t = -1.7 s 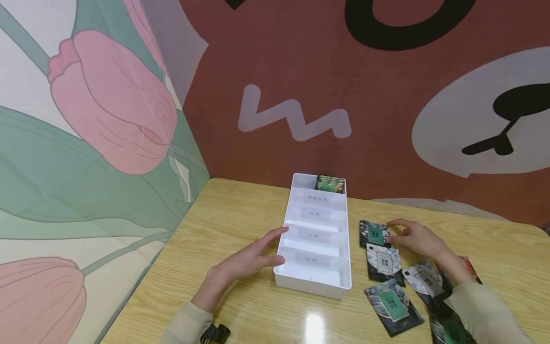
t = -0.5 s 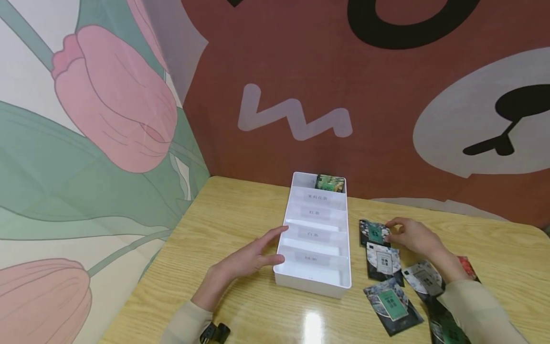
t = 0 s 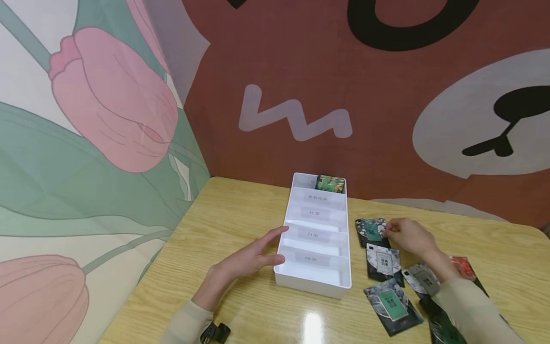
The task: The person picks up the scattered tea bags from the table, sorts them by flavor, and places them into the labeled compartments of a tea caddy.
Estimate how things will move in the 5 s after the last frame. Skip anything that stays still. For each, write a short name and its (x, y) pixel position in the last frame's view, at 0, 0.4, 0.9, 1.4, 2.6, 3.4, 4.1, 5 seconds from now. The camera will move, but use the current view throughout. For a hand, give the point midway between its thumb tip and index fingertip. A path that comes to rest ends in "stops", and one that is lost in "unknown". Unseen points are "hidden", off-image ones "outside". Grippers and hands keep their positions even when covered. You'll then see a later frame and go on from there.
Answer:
dark teal-green tea bag: (372, 232) (372, 223) (373, 215) (373, 206) (350, 186) (331, 189) (330, 196) (330, 200)
right hand: (388, 236) (389, 226) (390, 216) (393, 208) (368, 189) (347, 192) (345, 200) (347, 197)

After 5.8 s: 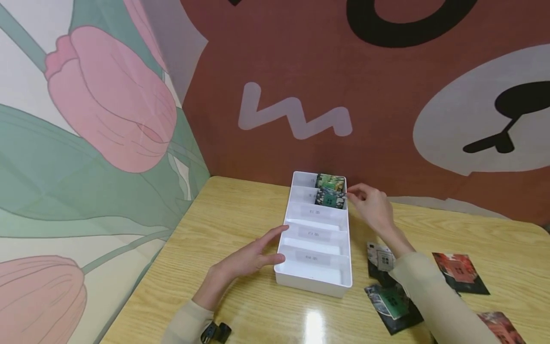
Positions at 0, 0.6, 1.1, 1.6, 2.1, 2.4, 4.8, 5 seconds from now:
right hand: (350, 193) (370, 209) (398, 223) (424, 236) (444, 244) (448, 246) unknown

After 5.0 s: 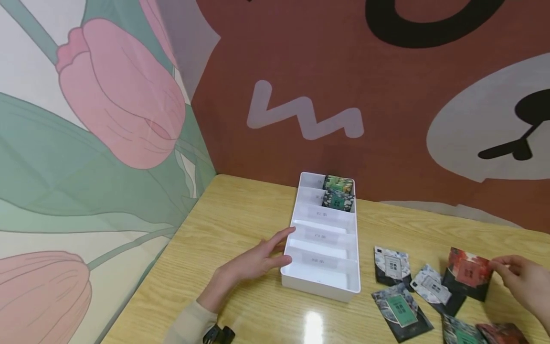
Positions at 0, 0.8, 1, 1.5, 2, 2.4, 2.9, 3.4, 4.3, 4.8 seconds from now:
red and black tea bag: hidden (456, 242) (445, 237) (419, 227) (397, 213) (372, 200) (342, 203) (337, 214) (337, 219) (337, 219)

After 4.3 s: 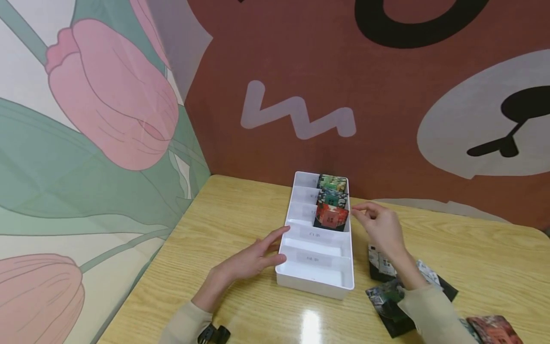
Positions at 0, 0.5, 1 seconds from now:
right hand: (355, 210) (371, 217) (405, 228)

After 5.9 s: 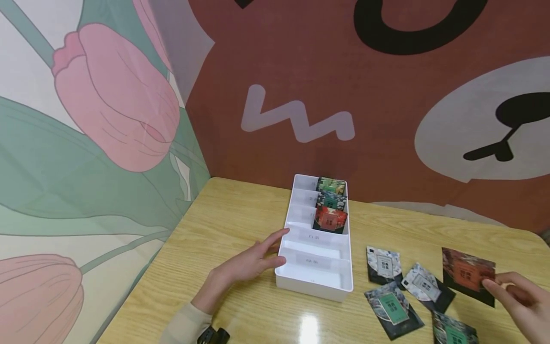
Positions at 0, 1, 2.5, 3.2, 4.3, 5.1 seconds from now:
red-brown and black tea bag: (468, 275) (413, 236) (335, 207) (330, 217) stops
right hand: (490, 282) (435, 244) (352, 211) (344, 221) (355, 217) (382, 234)

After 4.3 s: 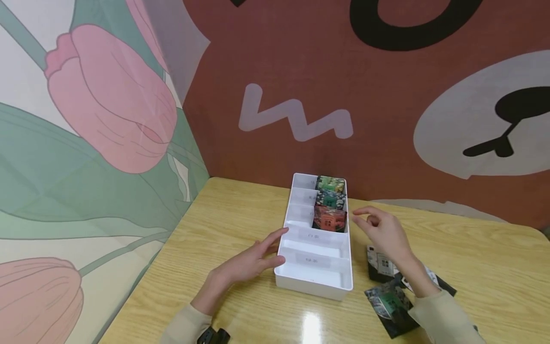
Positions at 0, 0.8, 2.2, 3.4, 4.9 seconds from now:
white and black tea bag: (382, 266) (382, 266) (382, 266) (376, 241) (354, 229)
right hand: (355, 216) (381, 232) (391, 253) (397, 240) (383, 228)

